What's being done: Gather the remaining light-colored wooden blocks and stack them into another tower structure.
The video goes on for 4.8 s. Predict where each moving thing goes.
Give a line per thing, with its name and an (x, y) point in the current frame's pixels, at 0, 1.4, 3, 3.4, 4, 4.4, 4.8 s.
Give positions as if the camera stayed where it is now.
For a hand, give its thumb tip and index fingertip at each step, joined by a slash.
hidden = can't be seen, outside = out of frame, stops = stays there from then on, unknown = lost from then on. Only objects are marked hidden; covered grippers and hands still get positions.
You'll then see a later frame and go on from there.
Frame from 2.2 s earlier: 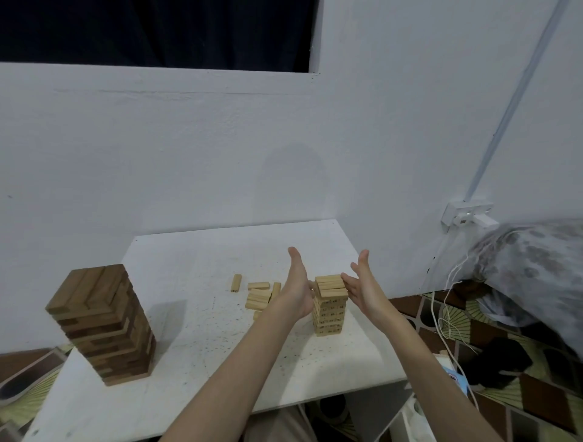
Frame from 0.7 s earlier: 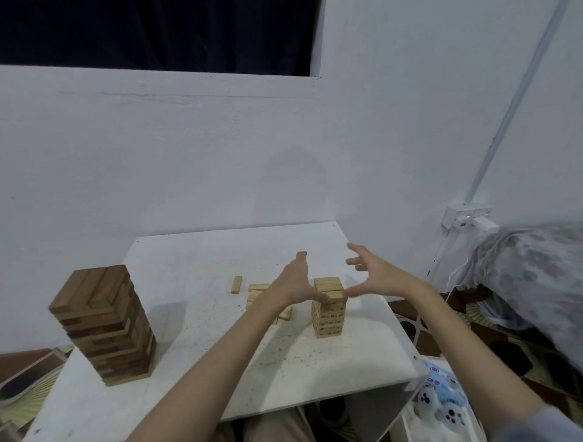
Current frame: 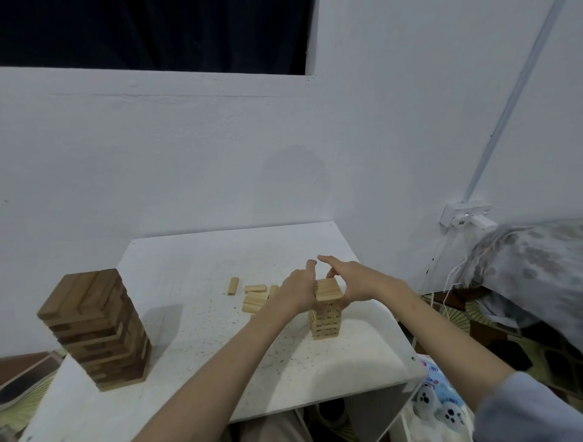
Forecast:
left hand: (323, 312)/(313, 263) (307, 279)/(319, 268) (304, 290)/(323, 285) (307, 290)/(323, 283) (308, 280)/(298, 267) (331, 313)/(310, 259) (332, 309)/(309, 258)
right hand: (335, 309)/(319, 254) (357, 275)/(339, 272) (360, 286)/(347, 278) (361, 284)/(350, 278) (342, 274)/(347, 258) (335, 314)/(323, 251) (334, 312)/(318, 254)

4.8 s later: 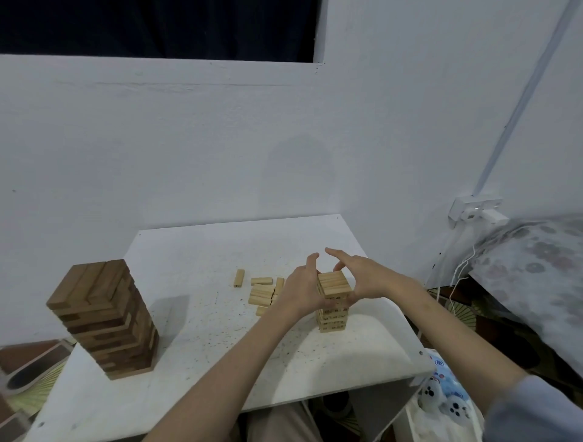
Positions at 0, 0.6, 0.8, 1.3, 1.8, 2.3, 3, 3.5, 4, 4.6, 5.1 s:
row of three light wooden blocks: (261, 294) (261, 294) (261, 294) (261, 294) (261, 294) (261, 294) (263, 294) (248, 320) (246, 325) (246, 329) (242, 336)
loose light wooden blocks: (277, 306) (277, 306) (277, 306) (277, 306) (277, 306) (277, 306) (266, 310) (259, 336) (265, 322) (271, 317) (284, 311)
left hand: (340, 302)/(317, 250) (348, 299)/(318, 249) (347, 297)/(319, 249) (340, 292)/(310, 247) (240, 280)/(243, 275) (229, 301)/(235, 297) (257, 291)/(257, 276) (240, 323)/(238, 307) (246, 337)/(239, 315) (240, 345)/(248, 327) (233, 350)/(235, 318)
right hand: (341, 305)/(325, 247) (341, 302)/(326, 246) (338, 301)/(326, 247) (338, 300)/(325, 243) (288, 277)/(281, 264) (267, 306)/(264, 293) (265, 300)/(273, 279) (257, 318)/(255, 293) (255, 346)/(258, 337) (249, 351)/(256, 341) (248, 353)/(255, 338)

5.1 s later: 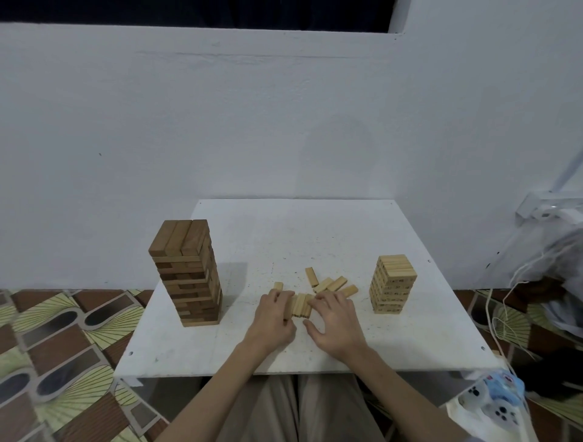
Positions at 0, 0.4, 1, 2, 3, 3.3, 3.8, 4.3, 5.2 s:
row of three light wooden blocks: (299, 305) (299, 306) (301, 305) (302, 306) (303, 309) (304, 309) (307, 296) (325, 264) (398, 260)
left hand: (290, 317)/(292, 288) (294, 317)/(289, 289) (298, 320)/(295, 278) (300, 316)/(295, 277) (305, 319)/(297, 278) (305, 318)/(297, 278) (309, 307)/(297, 264) (326, 274)/(312, 226) (412, 269)/(383, 223)
right hand: (305, 322)/(310, 309) (305, 319)/(305, 307) (304, 319)/(303, 275) (307, 317)/(304, 272) (306, 323)/(303, 275) (306, 322)/(301, 277) (307, 307)/(302, 263) (328, 275)/(320, 227) (402, 273)/(397, 221)

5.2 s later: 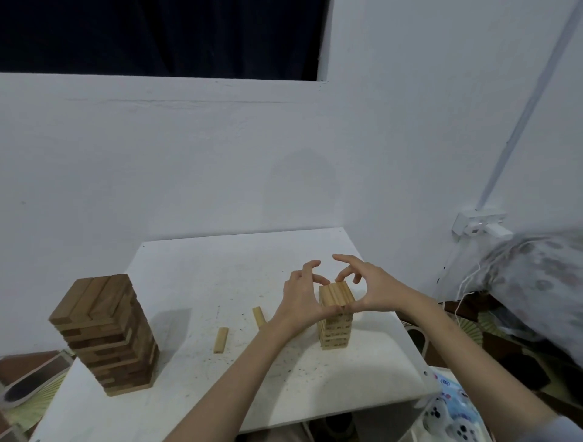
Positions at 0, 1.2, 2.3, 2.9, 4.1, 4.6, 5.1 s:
left hand: (347, 303)/(319, 258) (331, 278)/(303, 255) (319, 254)/(311, 284) (344, 319)/(320, 270) (352, 313)/(323, 265) (346, 310)/(320, 260) (256, 291)/(255, 281)
right hand: (339, 308)/(332, 255) (345, 292)/(345, 248) (344, 254)/(348, 271) (344, 318)/(331, 260) (337, 313)/(324, 263) (336, 311)/(323, 255) (288, 297)/(279, 277)

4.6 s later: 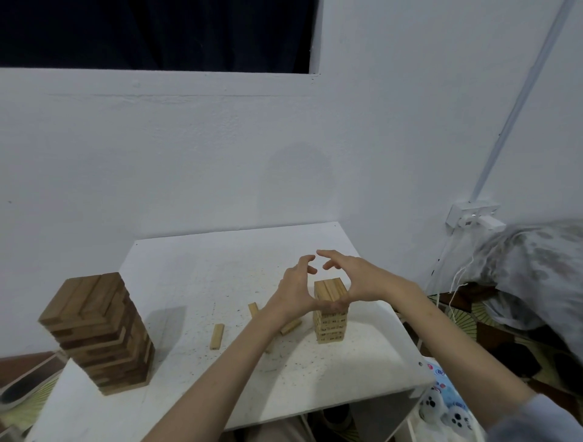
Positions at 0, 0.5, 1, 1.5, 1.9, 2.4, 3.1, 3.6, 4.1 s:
row of three light wooden blocks: hidden hidden hidden hidden (243, 326) (248, 325) (240, 333) (234, 335) (233, 335)
left hand: (341, 304)/(314, 254) (250, 287)/(249, 277) (236, 327)/(241, 314) (218, 329)/(222, 314) (243, 329)/(230, 311) (255, 340)/(240, 303) (241, 349)/(222, 308) (230, 352)/(217, 315) (228, 350)/(216, 319)
right hand: (331, 305)/(317, 250) (283, 292)/(273, 273) (261, 337)/(258, 323) (262, 324)/(256, 318) (269, 328)/(252, 305) (255, 327)/(247, 300) (257, 339)/(248, 309) (252, 336)/(246, 310) (249, 336)/(247, 313)

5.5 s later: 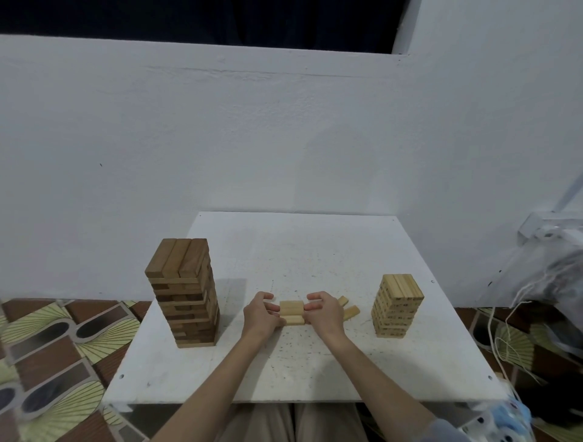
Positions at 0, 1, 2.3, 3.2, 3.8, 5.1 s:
row of three light wooden blocks: (291, 313) (314, 273) (406, 281) (404, 281) (403, 280) (413, 283)
left hand: (284, 323)/(273, 300) (307, 283)/(291, 260) (405, 292)/(382, 267) (406, 309)/(385, 248) (400, 308)/(390, 251) (395, 269)/(408, 267)
right hand: (306, 316)/(306, 300) (330, 277)/(332, 259) (423, 287)/(425, 269) (423, 305)/(406, 247) (412, 307)/(389, 250) (451, 271)/(416, 268)

